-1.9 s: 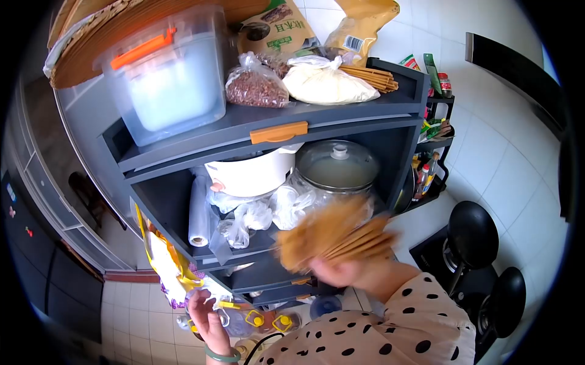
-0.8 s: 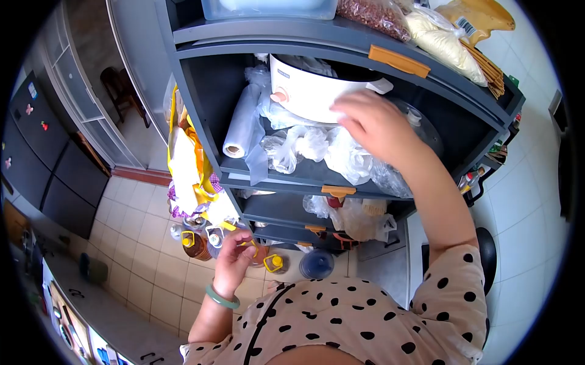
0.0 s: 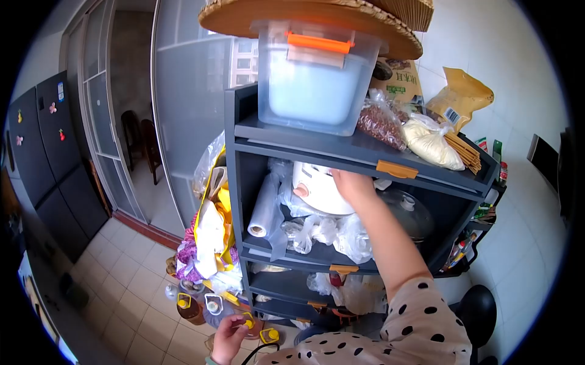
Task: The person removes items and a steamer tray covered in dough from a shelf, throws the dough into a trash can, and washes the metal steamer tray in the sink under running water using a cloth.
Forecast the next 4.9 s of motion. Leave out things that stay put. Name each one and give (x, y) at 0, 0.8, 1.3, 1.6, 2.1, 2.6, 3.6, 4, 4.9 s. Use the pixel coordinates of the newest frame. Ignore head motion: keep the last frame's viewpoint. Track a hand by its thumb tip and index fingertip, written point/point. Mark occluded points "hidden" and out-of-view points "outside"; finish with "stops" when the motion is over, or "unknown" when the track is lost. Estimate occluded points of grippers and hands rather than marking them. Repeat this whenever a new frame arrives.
white cloth: (320, 181) (274, 242) (277, 252) (284, 253) (287, 287) (298, 294) outside outside hidden
left hand: (246, 327)/(243, 317) (222, 248)/(224, 233) (197, 268)/(204, 253) (177, 276)/(184, 264) (266, 292)/(265, 275) (258, 277)/(238, 255) (379, 16)/outside outside outside
right hand: (334, 164)/(336, 153) (341, 217)/(330, 211) (348, 212)/(326, 205) (362, 210)/(339, 202) (284, 305)/(269, 282) (307, 290)/(300, 274) (426, 186)/(445, 154) (412, 14)/outside (445, 52)/(440, 26)

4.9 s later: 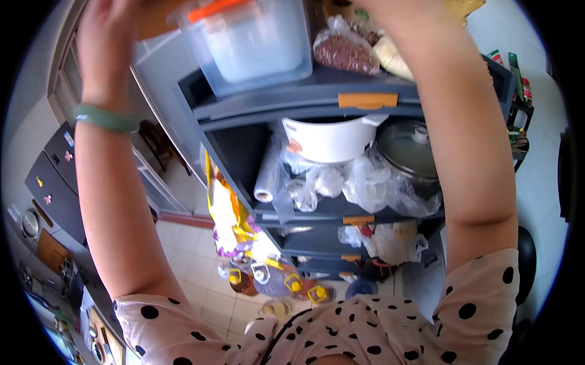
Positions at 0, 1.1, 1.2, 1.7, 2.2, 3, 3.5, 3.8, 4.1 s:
small knotted plastic bag with dark contents: (314, 186) (306, 190) (310, 190) (306, 211) (317, 227) (325, 237) (329, 243) (332, 243) (334, 246)
left hand: outside (289, 293)/(291, 286) (294, 286)/(297, 276) (302, 235)/(284, 207) (302, 230)/(305, 216) (312, 248)/(310, 223) (313, 258)/(317, 232) (311, 255)/(314, 234) (302, 250)/(309, 238)
right hand: outside (328, 189)/(317, 176) (331, 181)/(321, 168) (329, 198)/(325, 188) (345, 224)/(336, 214) (343, 237)/(339, 228) (345, 245)/(343, 234) (350, 240)/(349, 230) (358, 238)/(353, 228)

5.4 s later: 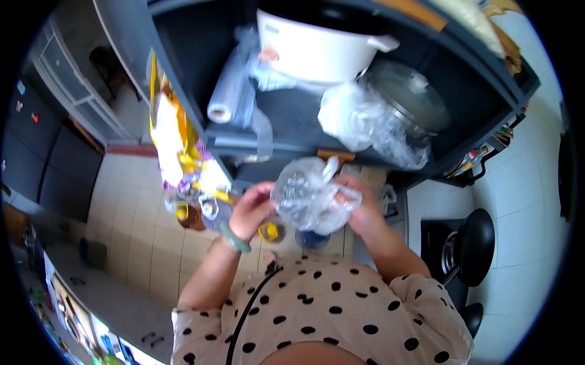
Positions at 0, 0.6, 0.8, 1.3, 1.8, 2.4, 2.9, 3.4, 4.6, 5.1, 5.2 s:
small knotted plastic bag with dark contents: (313, 194) (273, 212) (244, 243) (121, 191) (131, 300) outside (134, 342) (150, 281) (145, 285) stops
crumpled white wipe: hidden hidden outside outside outside outside (169, 301) (299, 163) (269, 107) (281, 116) (275, 112)
left hand: (274, 204)/(275, 187) (278, 242)/(254, 197) (239, 257)/(221, 232) (126, 242)/(112, 237) (135, 338)/(125, 333) unknown
right hand: (334, 194)/(333, 184) (279, 232)/(264, 208) (247, 260)/(227, 239) outside (201, 352)/(194, 351) outside (170, 306)/(164, 299) (311, 188)/(313, 169) (264, 110)/(261, 109) (272, 133)/(267, 129) (262, 130)/(261, 126)

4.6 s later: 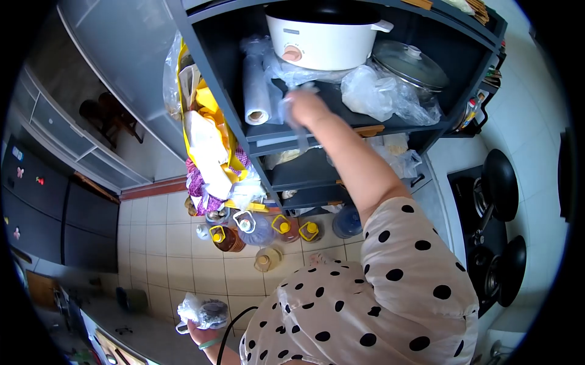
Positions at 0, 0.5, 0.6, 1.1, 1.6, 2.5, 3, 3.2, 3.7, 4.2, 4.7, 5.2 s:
small knotted plastic bag with dark contents: (204, 313) (206, 313) (206, 312) (207, 319) (210, 330) (159, 339) (137, 322) (124, 316) (105, 298) hidden hidden hidden
crumpled white wipe: (297, 102) (313, 106) (308, 104) (319, 99) stops
left hand: (188, 318)/(193, 305) (189, 318)/(194, 305) (189, 317)/(194, 304) (189, 327)/(193, 315) (190, 343)/(186, 336) (150, 344)/(144, 345) (127, 326)/(125, 328) (113, 319)/(111, 322) (128, 304)/(127, 305) (147, 279)/(149, 277) (174, 258)/(176, 250) (177, 254)/(179, 250)
right hand: (294, 106)/(291, 106) (309, 124)/(304, 121) (301, 122)/(298, 119) (274, 99)/(276, 89) (224, 189)/(219, 187) (218, 265)/(219, 263) (164, 249)/(166, 247) (153, 258)/(154, 255) (165, 281)/(169, 279) (215, 302)/(219, 297) (252, 336)/(256, 333) (268, 335)/(271, 334)

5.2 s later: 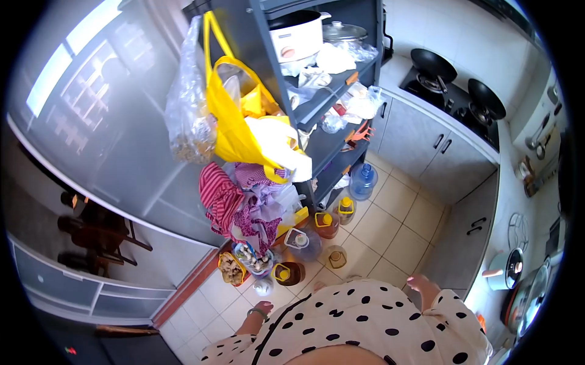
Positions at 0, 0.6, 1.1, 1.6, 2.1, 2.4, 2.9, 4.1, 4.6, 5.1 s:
white electric pot with black interior: (295, 36) (295, 36) (295, 36) (293, 37) (301, 30) (340, 32) (376, 71) (472, 319) (489, 326) (489, 341)
left hand: (274, 306)/(270, 304) (312, 276)/(308, 275) (335, 220)/(330, 218) (336, 248)/(331, 247) (355, 175)/(349, 172) (370, 122)/(355, 118) (405, 109)/(377, 114) (484, 297)/(479, 305) (492, 299)/(491, 303) (481, 320)/(477, 321)
right hand: (407, 283)/(406, 283) (424, 205)/(423, 205) (387, 91)/(383, 82) (316, 33)/(309, 21) (326, 25)/(319, 14) (370, 35)/(364, 26) (411, 71)/(409, 70) (450, 291)/(454, 300) (461, 317)/(465, 324) (458, 333)/(464, 342)

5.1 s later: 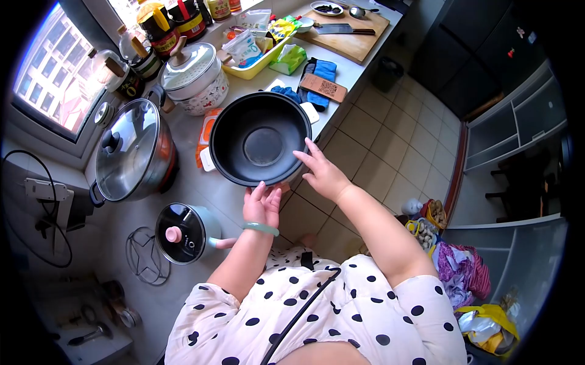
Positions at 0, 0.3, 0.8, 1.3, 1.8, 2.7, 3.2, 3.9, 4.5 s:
white electric pot with black interior: (261, 140) (267, 127) hidden hidden hidden hidden (313, 172) stops
metal steamer tray with dough in a plastic bag: outside outside outside outside outside outside (421, 359) (431, 295) (432, 285)
left hand: (262, 183)/(261, 179) (272, 169)/(269, 166) (359, 201)/(362, 202) (417, 251)/(416, 254) (389, 251)/(392, 255) (407, 278)/(407, 279) (436, 361)/(437, 350) (430, 286)/(433, 276) (426, 272)/(437, 273)
right hand: (308, 176)/(298, 157) (354, 219)/(351, 204) (389, 320)/(399, 312) outside unknown

